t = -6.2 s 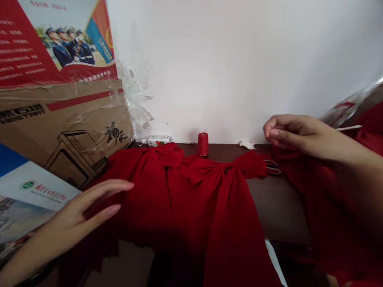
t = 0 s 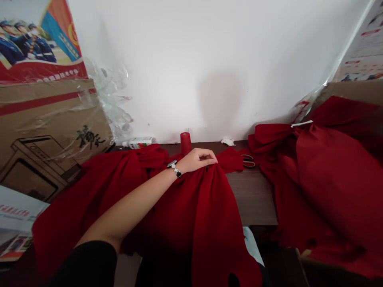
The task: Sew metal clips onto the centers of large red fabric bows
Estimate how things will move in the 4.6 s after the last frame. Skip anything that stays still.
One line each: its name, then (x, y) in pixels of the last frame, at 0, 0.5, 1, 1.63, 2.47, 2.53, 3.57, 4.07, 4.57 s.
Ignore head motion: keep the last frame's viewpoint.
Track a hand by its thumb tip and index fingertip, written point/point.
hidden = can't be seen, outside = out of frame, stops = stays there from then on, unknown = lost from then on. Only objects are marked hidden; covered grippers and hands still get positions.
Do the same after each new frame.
black-handled scissors: (247, 161) (247, 161) (247, 161) (246, 161) (265, 148) (249, 162) (190, 187) (223, 152) (229, 155)
length of red thread: (216, 163) (207, 168) (183, 178) (179, 184) (180, 184) (180, 184) (177, 189) hidden hidden
left hand: (217, 161)/(215, 164) (205, 170)/(202, 174) (177, 179)/(178, 181) (168, 183)/(175, 188) (169, 183)/(175, 186) (169, 184)/(175, 187) (171, 190)/(176, 194) (173, 191)/(177, 194) (173, 187)/(177, 189)

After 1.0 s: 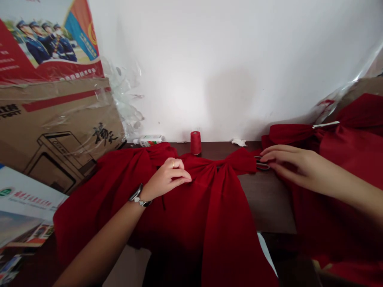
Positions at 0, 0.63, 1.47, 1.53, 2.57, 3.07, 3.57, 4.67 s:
black-handled scissors: (261, 163) (259, 163) (285, 150) (266, 164) (202, 187) (235, 153) (242, 156) (242, 156)
length of red thread: (194, 178) (191, 183) (191, 183) (191, 184) (188, 188) hidden hidden hidden
left hand: (189, 179)/(189, 181) (180, 182)/(186, 188) (180, 182)/(186, 185) (180, 183)/(186, 186) (183, 190)/(187, 194) (184, 190)/(189, 194) (184, 186)/(188, 189) (183, 185)/(184, 188)
right hand: (268, 166)/(261, 165) (260, 164)/(260, 163) (277, 156)/(286, 156) (265, 174)/(275, 175) (204, 199)/(215, 193) (236, 160)/(242, 160) (215, 147)/(213, 139) (206, 131)/(206, 128)

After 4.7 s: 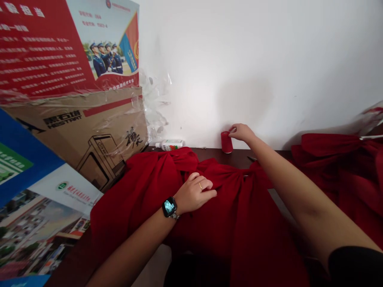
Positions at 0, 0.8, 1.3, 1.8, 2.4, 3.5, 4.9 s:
sewing needle: (229, 131) hidden hidden (237, 137) outside (332, 107) (338, 129)
length of red thread: hidden hidden hidden (214, 167) (325, 144) (306, 125) (312, 131)
left hand: (213, 191)/(213, 194) (213, 191)/(214, 194) (213, 191)/(213, 193) (210, 173)/(208, 180) (341, 129)/(308, 151) (307, 118)/(295, 113) (326, 144)/(306, 148)
right hand: (229, 137)/(229, 133) (228, 151)/(231, 154) (230, 152)/(231, 155) (236, 139)/(237, 141) (377, 117)/outside (314, 135)/(310, 128) (318, 132)/(317, 133)

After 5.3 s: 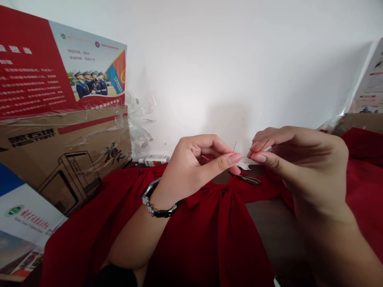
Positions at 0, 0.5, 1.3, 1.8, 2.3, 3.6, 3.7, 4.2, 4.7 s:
sewing needle: (235, 147) (239, 151) (230, 148) (234, 155) (234, 156) (235, 157) (235, 157) (237, 155) (238, 155)
length of red thread: (248, 155) (245, 156) (249, 152) (245, 156) (246, 157) (245, 159) (245, 159) (242, 160) (241, 160)
left hand: (249, 161)/(237, 166) (253, 165)/(239, 169) (240, 157)/(229, 162) (240, 162)/(230, 165) (242, 162)/(233, 166) (239, 164)/(236, 168) (239, 164)/(235, 169) (241, 161)/(236, 164) (243, 160)/(238, 160)
right hand: (252, 157)/(258, 155) (248, 162)/(251, 161) (244, 168)/(245, 161) (242, 168)/(241, 163) (241, 169)/(243, 166) (242, 171)/(241, 166) stops

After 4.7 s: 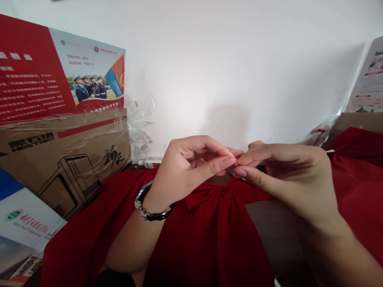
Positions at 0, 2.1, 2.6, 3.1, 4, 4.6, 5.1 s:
sewing needle: (234, 157) hidden hidden hidden (216, 207) stops
length of red thread: (237, 162) (198, 146) (176, 161) (199, 155) (226, 164) (229, 168) (230, 170)
left hand: (238, 161)/(234, 162) (114, 119)/(120, 138) (120, 122)/(125, 138) (175, 122)/(170, 126) (230, 164)/(220, 168) (235, 173)/(226, 180) (232, 175)/(224, 184)
right hand: (236, 174)/(238, 169) (309, 168)/(306, 175) unknown

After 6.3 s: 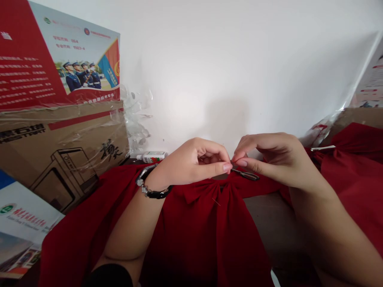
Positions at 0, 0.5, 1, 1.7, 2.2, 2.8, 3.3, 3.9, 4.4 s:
length of red thread: (232, 163) (232, 163) (232, 164) (232, 163) (233, 163) (233, 164) (234, 166) (234, 155) (233, 170)
left hand: (237, 170)/(228, 177) (236, 163)/(230, 172) (238, 167)/(230, 175) (239, 164)/(230, 173) (240, 165)/(229, 173) (242, 168)/(230, 175) (243, 169)/(230, 177) (238, 157)/(230, 156) (232, 163)/(237, 166)
right hand: (238, 167)/(235, 166) (238, 165)/(237, 166) (240, 165)/(235, 164) (241, 164)/(237, 164) (239, 168)/(236, 166) (241, 171)/(236, 166) (241, 170)/(237, 168) (239, 156)/(239, 154) (229, 149)/(225, 157)

